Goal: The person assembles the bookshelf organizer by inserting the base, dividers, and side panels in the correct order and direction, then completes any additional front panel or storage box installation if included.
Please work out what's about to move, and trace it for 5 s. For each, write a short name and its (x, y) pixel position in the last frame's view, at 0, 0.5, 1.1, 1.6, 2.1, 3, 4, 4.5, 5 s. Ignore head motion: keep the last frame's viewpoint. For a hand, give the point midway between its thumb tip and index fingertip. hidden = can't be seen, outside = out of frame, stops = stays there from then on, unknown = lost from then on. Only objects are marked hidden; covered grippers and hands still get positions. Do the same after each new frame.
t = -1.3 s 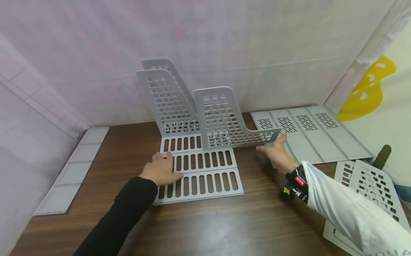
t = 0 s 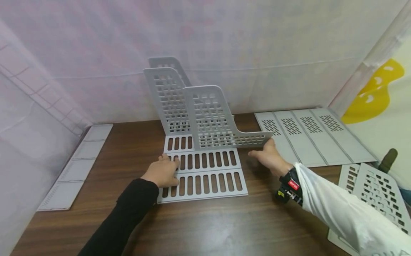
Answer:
grey perforated divider panel: (211, 124) (184, 125) (178, 123) stops
grey perforated divider panel: (380, 192) (380, 192) (380, 192) (380, 192) (380, 192) (380, 192) hidden hidden (362, 145)
right hand: (255, 144) (237, 148) (230, 148) (235, 151) (235, 155) (244, 152) unknown

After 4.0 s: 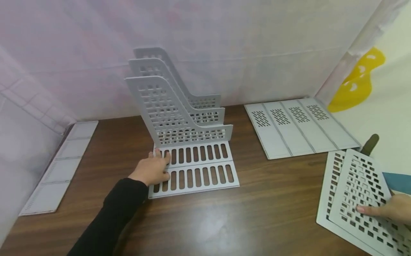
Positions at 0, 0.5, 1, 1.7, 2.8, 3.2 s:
grey perforated divider panel: hidden hidden (351, 131) (275, 131) (259, 129) (241, 133)

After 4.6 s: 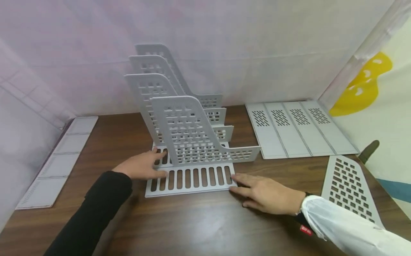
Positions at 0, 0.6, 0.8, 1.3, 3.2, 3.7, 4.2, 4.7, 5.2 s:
grey perforated divider panel: (189, 137) (188, 138) (188, 137) (161, 137) stops
grey perforated divider panel: (350, 191) (350, 191) (350, 191) (350, 191) hidden hidden hidden (288, 160) (277, 161)
left hand: (167, 162) (184, 152) (186, 150) (164, 149) (156, 178) stops
right hand: (234, 193) (213, 195) (212, 198) unknown

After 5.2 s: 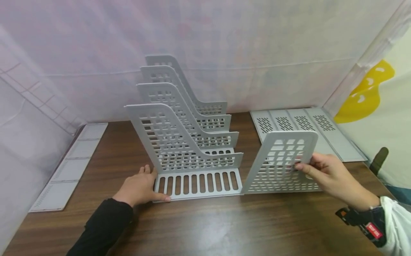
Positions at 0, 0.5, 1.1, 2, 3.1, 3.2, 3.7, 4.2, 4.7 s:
grey perforated divider panel: (283, 167) (282, 168) (278, 168) (239, 171) (189, 174) (186, 174) (178, 175) (169, 176) (164, 175)
right hand: (291, 163) (290, 172) (288, 180) (258, 182) (218, 188) (217, 188) (210, 189) (203, 189) (197, 188)

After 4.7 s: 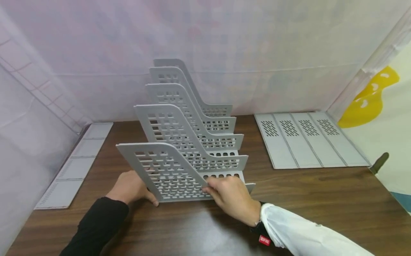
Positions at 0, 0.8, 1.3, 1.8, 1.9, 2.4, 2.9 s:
right hand: (202, 189) (224, 187) (229, 193) (255, 161) (269, 155) (275, 160) (286, 161)

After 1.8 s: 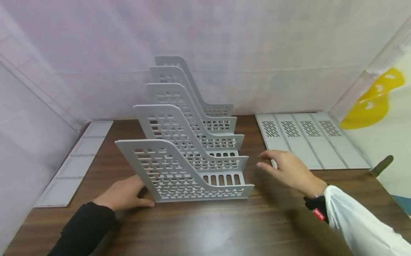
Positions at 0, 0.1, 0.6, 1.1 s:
right hand: (256, 162) (269, 156) (276, 161) (287, 163)

